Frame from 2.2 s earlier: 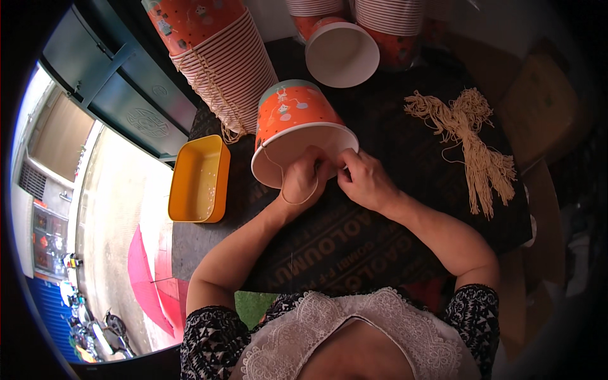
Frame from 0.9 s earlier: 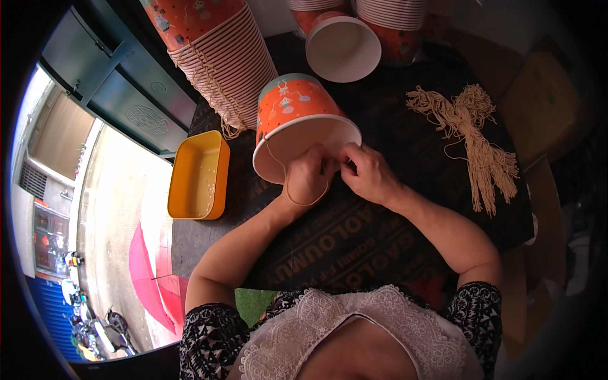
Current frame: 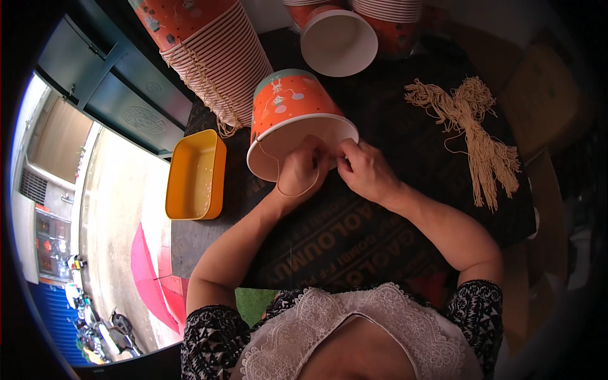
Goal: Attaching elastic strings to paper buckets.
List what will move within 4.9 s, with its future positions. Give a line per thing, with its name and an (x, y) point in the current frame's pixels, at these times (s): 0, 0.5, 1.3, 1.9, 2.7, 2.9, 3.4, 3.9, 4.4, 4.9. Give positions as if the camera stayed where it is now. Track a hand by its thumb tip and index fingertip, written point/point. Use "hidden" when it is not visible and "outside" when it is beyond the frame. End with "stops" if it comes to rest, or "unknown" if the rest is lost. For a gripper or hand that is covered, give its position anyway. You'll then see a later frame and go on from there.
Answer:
beige elastic string: (289, 195) (287, 193) (283, 185) (285, 168) (284, 168) (286, 170) (291, 197) (291, 199) (287, 190) (285, 189)
left hand: (326, 154)/(323, 149) (326, 159)/(328, 153) (323, 155)/(328, 156) (328, 152)/(328, 163) (331, 155)/(331, 165) (332, 156)/(330, 165) (330, 155)/(327, 154) (330, 157)/(328, 156) (324, 151)/(325, 156) (316, 147)/(315, 152)
right hand: (341, 158)/(342, 151) (341, 158)/(343, 150) (337, 156)/(340, 151) (338, 155)/(339, 155) (342, 159)/(341, 152) (341, 159)/(343, 153) (343, 152)/(337, 143) (343, 154)/(339, 149) (345, 162)/(344, 158) (350, 169)/(349, 168)

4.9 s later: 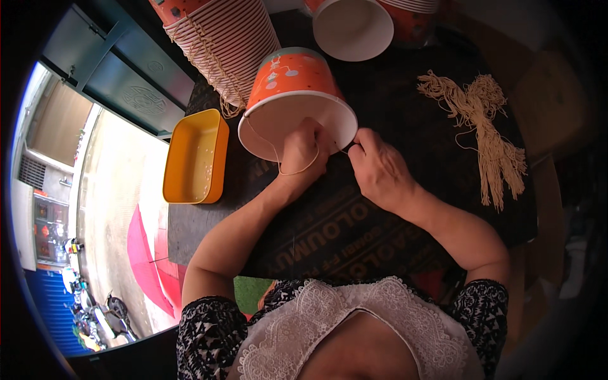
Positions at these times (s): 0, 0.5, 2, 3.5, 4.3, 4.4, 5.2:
orange paper bucket: (296, 103) (306, 97) (292, 117) (292, 116) (297, 114) (296, 115) (291, 124)
beige elastic string: (290, 174) (289, 179) (291, 162) (296, 160) (308, 167) (303, 170) (301, 180)
left hand: (324, 132)/(323, 138) (323, 137)/(316, 139) (327, 157)/(325, 159) (326, 146)/(325, 150) (329, 143)/(328, 152) (332, 144)/(331, 152) (337, 140)/(339, 147)
right hand: (359, 157)/(358, 156) (360, 153)/(357, 149) (340, 162)/(334, 157) (330, 162)/(338, 153) (340, 197)/(361, 195) (350, 160)/(367, 166) (351, 145)/(353, 136)

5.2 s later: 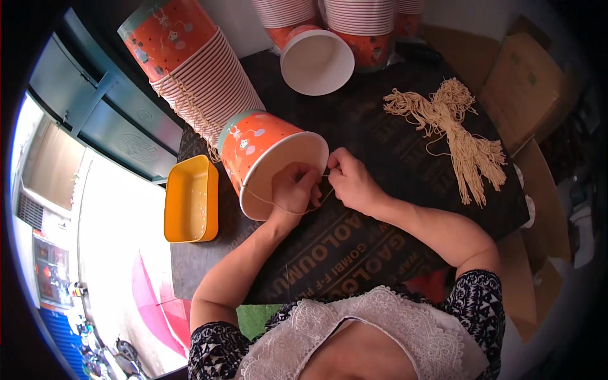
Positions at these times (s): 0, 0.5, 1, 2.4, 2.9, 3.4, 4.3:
orange paper bucket: (272, 161) (273, 159) (275, 157) (280, 147) (285, 143) (290, 139) (291, 134)
beige elastic string: (288, 211) (287, 208) (291, 205) (290, 195) (299, 200) (301, 196) (301, 187)
left hand: (315, 170)/(318, 176) (311, 169)/(316, 169) (307, 176)/(314, 171) (312, 182)/(310, 180) stops
right hand: (329, 173)/(329, 164) (321, 175)/(322, 170) (324, 173)/(326, 171) (321, 180)/(324, 177) (324, 175)/(323, 173) (325, 171)/(324, 172) (327, 167)/(327, 166)

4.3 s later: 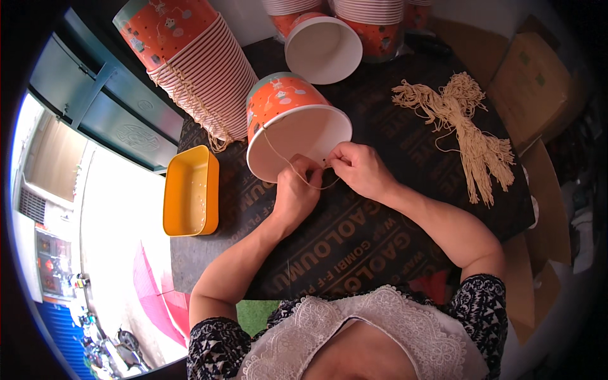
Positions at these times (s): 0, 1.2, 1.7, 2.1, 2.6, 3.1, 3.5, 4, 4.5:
orange paper bucket: (295, 124) (286, 126) (284, 62) (225, 73) (198, 53) (230, 12) (223, 30) (80, 122) (72, 78)
beige elastic string: (304, 180) (289, 151) (310, 113) (302, 131) (287, 166) (286, 81) (275, 102) (158, 131) (116, 90)
left hand: (318, 171)/(317, 171) (311, 174)/(306, 174) (232, 160)/(232, 174) (133, 93)/(153, 77) (113, 75)/(127, 76) (143, 42)/(151, 49) (134, 61)/(138, 69) (40, 166)/(48, 172) (41, 104)/(44, 112)
right hand: (332, 160)/(332, 159) (335, 151)/(344, 156) (348, 92)/(355, 103) (325, 53)/(332, 58) (335, 43)/(339, 55) (279, 89)/(283, 55) (288, 100)/(306, 108) (330, 148)/(339, 150) (318, 120)/(331, 124)

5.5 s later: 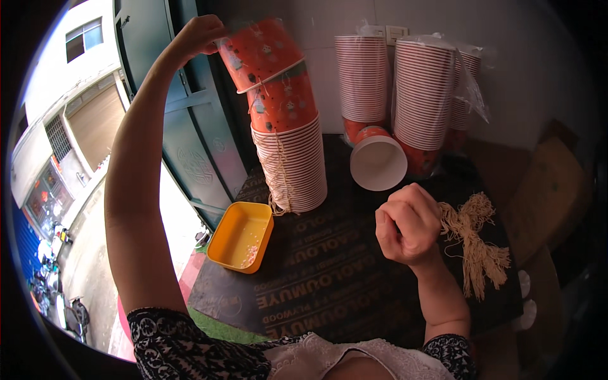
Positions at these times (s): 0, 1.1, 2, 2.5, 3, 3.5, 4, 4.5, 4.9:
orange paper bucket: (260, 55) (279, 79) (280, 84) (279, 89) stops
beige elastic string: (257, 100) (276, 129) (279, 135) (278, 140) (278, 144) hidden hidden hidden hidden
left hand: (229, 29)/(222, 33) (258, 54)/(249, 52) (261, 61)/(253, 56) (260, 68)/(252, 63) (259, 73)/(251, 65) (360, 182)/(349, 179) (353, 176)/(347, 177) (354, 177)/(352, 180) (354, 177)/(358, 177)

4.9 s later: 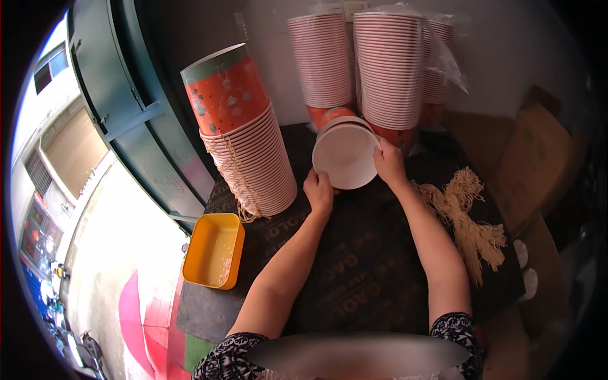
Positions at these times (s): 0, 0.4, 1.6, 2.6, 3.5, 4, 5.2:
orange paper bucket: (346, 155) (361, 153) (343, 218) (335, 207) (332, 209) (336, 216) (328, 211)
left hand: (323, 169)/(328, 168) (316, 185)/(314, 152) (298, 195)/(288, 201) (302, 240)/(298, 173) (339, 237)/(320, 177) (340, 243)/(323, 186) (335, 222)/(328, 202)
right hand: (378, 145)/(374, 139) (397, 157)/(392, 169) (384, 172)/(381, 161) (381, 177)/(382, 180) (365, 178)/(350, 195) (356, 195)/(345, 199) (350, 205)/(340, 199)

